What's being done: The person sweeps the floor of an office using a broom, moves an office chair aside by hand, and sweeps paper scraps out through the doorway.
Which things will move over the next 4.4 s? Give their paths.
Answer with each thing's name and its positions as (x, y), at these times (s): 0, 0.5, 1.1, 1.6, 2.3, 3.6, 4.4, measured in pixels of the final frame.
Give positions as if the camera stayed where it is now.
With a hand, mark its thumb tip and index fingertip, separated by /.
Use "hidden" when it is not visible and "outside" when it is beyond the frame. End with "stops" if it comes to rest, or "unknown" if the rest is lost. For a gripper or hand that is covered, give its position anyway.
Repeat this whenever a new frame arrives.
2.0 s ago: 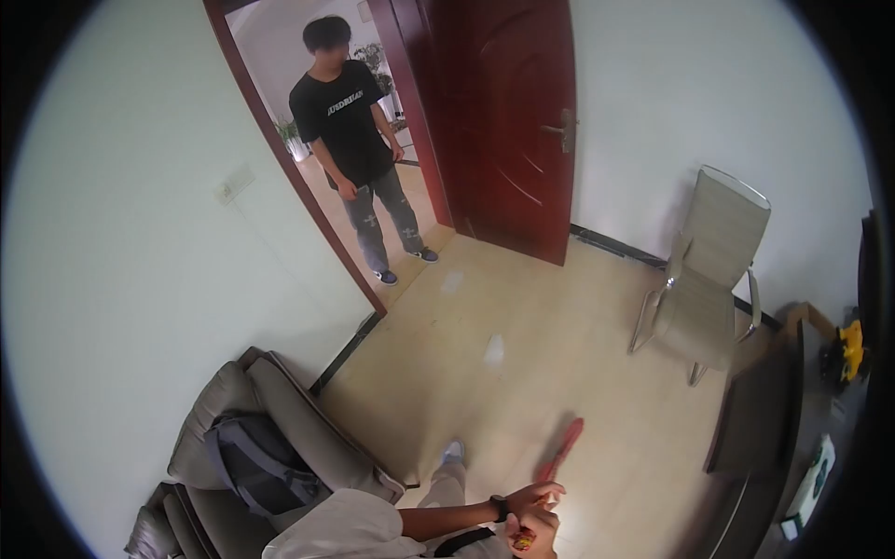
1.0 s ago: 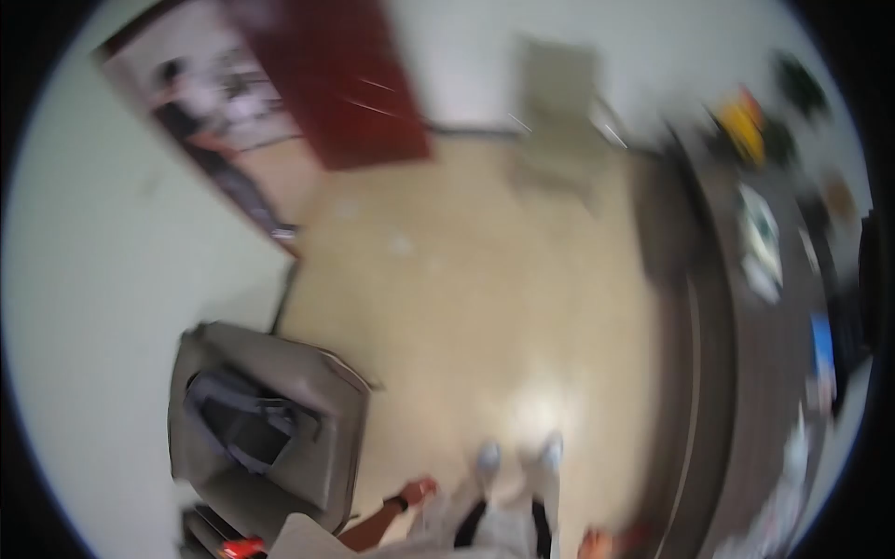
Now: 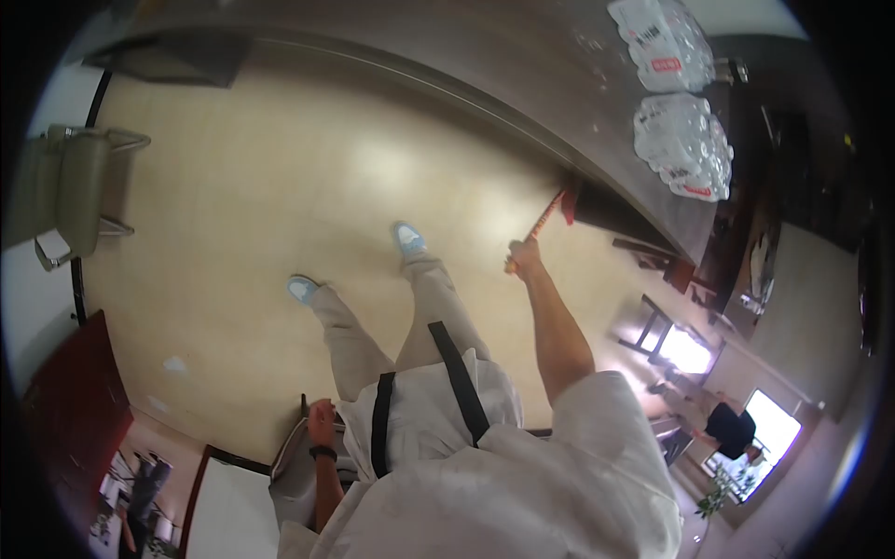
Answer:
red broom with patterned handle: (543, 222) (281, 168) (190, 181) (136, 268) (169, 191) (111, 403) (155, 451)
left hand: (326, 403)/(328, 402) (303, 439)/(306, 437) (272, 430)/(274, 427) (185, 261)/(161, 244) (238, 164)/(233, 155) (136, 367)/(136, 364) (140, 415)/(139, 411)
right hand: (510, 243)/(516, 239) (269, 214)/(275, 206) (214, 241)/(218, 209) (161, 342)/(166, 298) (113, 252)/(130, 250) (155, 496)/(139, 482) (131, 478)/(135, 477)

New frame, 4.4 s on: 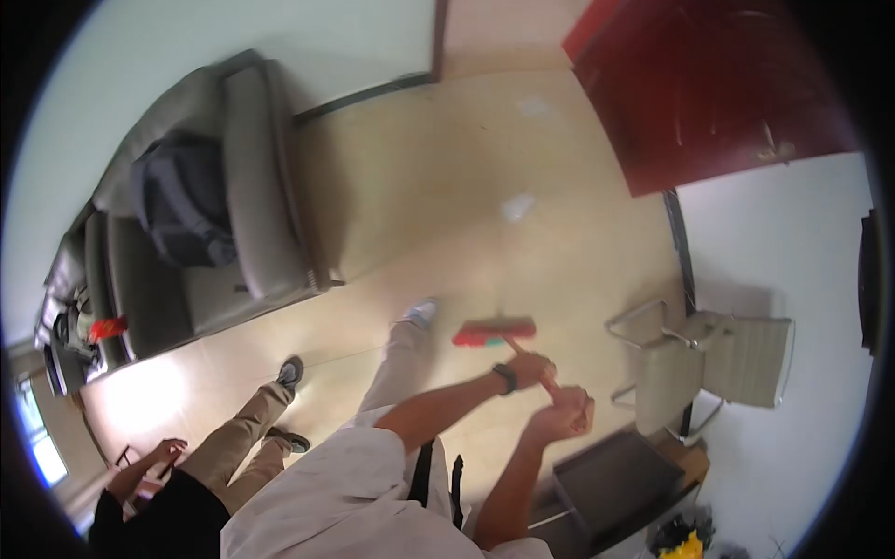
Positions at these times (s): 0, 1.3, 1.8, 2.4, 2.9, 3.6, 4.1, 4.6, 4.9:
red broom with patterned handle: (520, 354) (639, 464) (633, 470) (661, 381) (655, 187) (635, 218) (568, 164) (531, 13) outside
crumpled white paper scrap: (517, 207) (517, 207) (517, 207) (517, 207) (517, 207) (641, 75) (483, 47) stops
left hand: (545, 379)/(548, 380) (627, 468)/(629, 465) (623, 469)/(626, 464) (638, 392)/(642, 388) (625, 221)/(632, 218) (589, 264)/(593, 265) (545, 219)/(562, 223) (528, 61)/(534, 63) (531, 43)/(539, 46)
right hand: (575, 397)/(562, 406) (665, 502)/(656, 507) (660, 504)/(653, 505) (701, 414)/(685, 424) (695, 175)/(682, 190) (685, 303)/(637, 299) (608, 124)/(580, 151) outside outside

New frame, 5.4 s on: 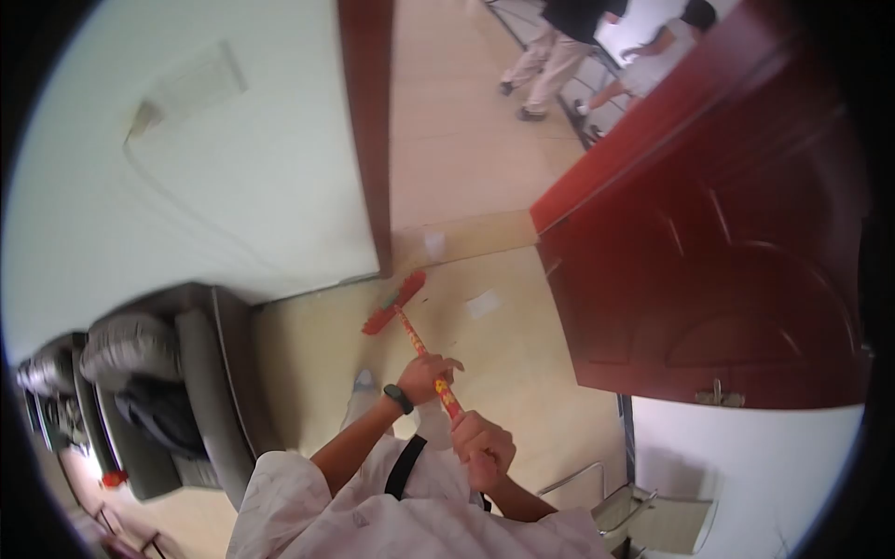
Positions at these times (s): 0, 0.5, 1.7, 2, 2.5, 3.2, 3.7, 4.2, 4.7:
red broom with patterned handle: (417, 341) (292, 365) (449, 330) (325, 378) (289, 401) (427, 392) (365, 401) (468, 460) (490, 402)
left hand: (450, 378)/(460, 370) (339, 371)/(340, 365) (485, 359)/(487, 355) (388, 389)/(388, 384) (322, 405)/(325, 403) (436, 414)/(441, 405) (388, 431)/(394, 421) (451, 475)/(461, 472) (472, 410)/(488, 408)
right hand: (479, 450)/(468, 457) (335, 397)/(352, 409) (519, 407)/(523, 413) (401, 439)/(412, 443) (324, 424)/(334, 430) (413, 476)/(427, 479) (298, 470)/(316, 487) (414, 498)/(420, 514) (460, 373)/(462, 383)

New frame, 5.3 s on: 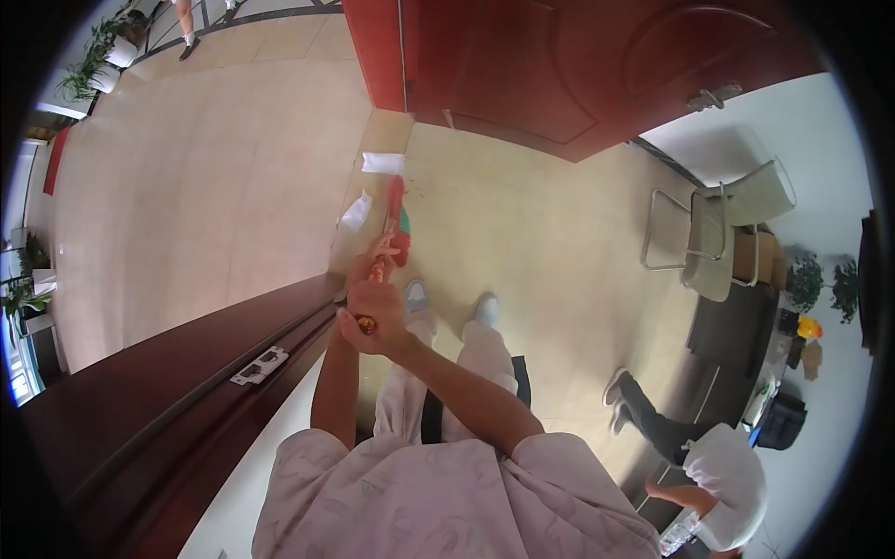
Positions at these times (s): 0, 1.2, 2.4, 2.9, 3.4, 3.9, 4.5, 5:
red broom with patterned handle: (387, 252) (646, 280) (513, 147) (661, 227) (563, 162) (624, 163) (699, 211) (678, 207)
flat white paper scrap: (382, 164) (352, 135) (352, 135) (352, 135) (352, 135) (352, 135) hidden hidden
left hand: (391, 253)/(392, 239) (616, 263)/(609, 261) (483, 188)/(486, 179) (629, 243)/(632, 238) (526, 176)/(522, 173) (570, 161)/(567, 159) (702, 205)/(698, 206) (685, 187)/(681, 189)
right hand: (344, 312)/(357, 318) (632, 265)/(629, 270) (510, 225)/(529, 235) (648, 246)/(651, 247) (514, 185)/(517, 184) (684, 167)/(674, 164) (734, 273)/(736, 274) (725, 226)/(719, 236)

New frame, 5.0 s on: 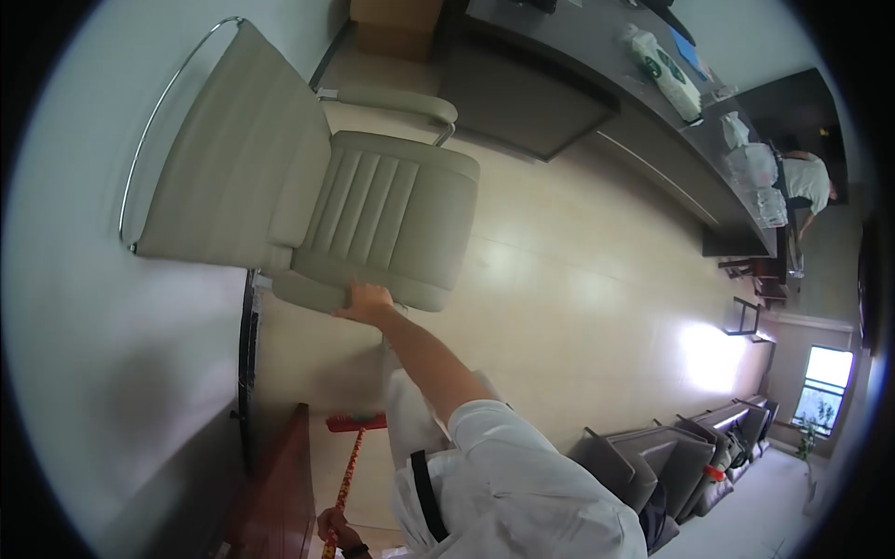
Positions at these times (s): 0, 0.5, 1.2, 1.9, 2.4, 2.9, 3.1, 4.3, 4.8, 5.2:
red broom with patterned handle: (348, 475) (346, 467) (372, 367) (506, 293) (572, 237) (523, 142) (520, 118) (355, 145) (305, 154) (354, 129)
beige office chair with chrome frame: (319, 203) (334, 193) (416, 229) (559, 211) (615, 192) stops
left hand: (329, 511)/(334, 513) (340, 492)/(336, 486) (360, 364)/(335, 364) (554, 287)/(546, 272) (609, 256)/(609, 249) (553, 186)/(541, 188) (541, 159)/(531, 156) (367, 180)/(364, 175) (369, 176)/(362, 172) (401, 142)/(396, 138)
right hand: (334, 317)/(357, 291) (361, 310)/(381, 300) (514, 318)/(524, 300) (598, 315)/(603, 299) (653, 313)/(658, 301) (624, 184)/(607, 194) (515, 134)/(535, 144) (280, 220)/(296, 206) (311, 226)/(315, 195) (368, 185)/(371, 165)

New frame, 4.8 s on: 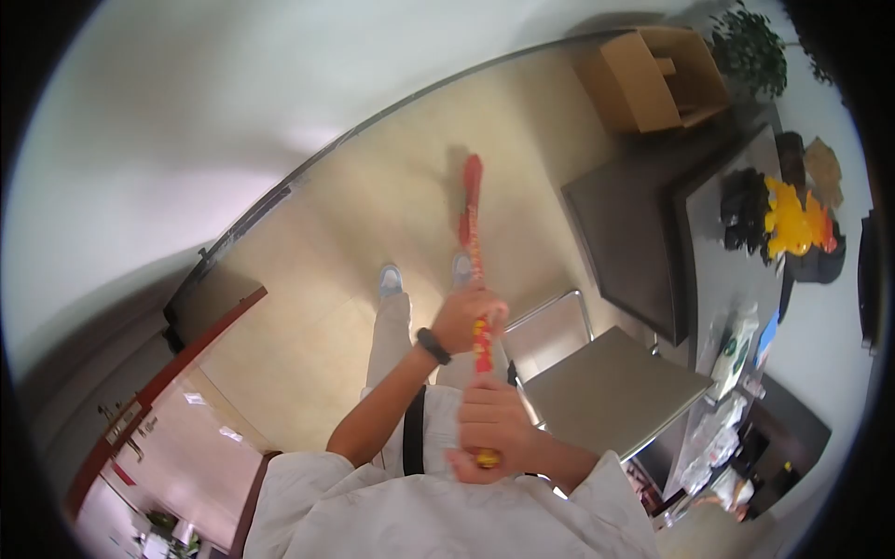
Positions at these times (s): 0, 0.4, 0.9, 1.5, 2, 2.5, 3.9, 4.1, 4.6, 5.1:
red broom with patterned handle: (478, 279) (526, 259) (299, 367) (254, 405) (516, 118) (453, 126) (266, 349) (269, 397) (281, 474) (361, 480)
left hand: (497, 319)/(497, 315) (539, 279)/(541, 276) (334, 383)/(330, 380) (305, 401)/(301, 401) (553, 169)/(557, 165) (473, 164)/(474, 160) (310, 335)/(303, 336) (310, 388)/(304, 390) (318, 469)/(314, 473) (399, 460)/(396, 462)
right hand: (448, 447)/(470, 442) (494, 366)/(511, 363) (294, 489)/(298, 483) (286, 528)/(291, 520) (518, 257)/(541, 244) (423, 237)/(432, 227) (317, 450)/(312, 446) (325, 493)/(320, 489) (351, 554)/(346, 549) (378, 550)/(384, 551)

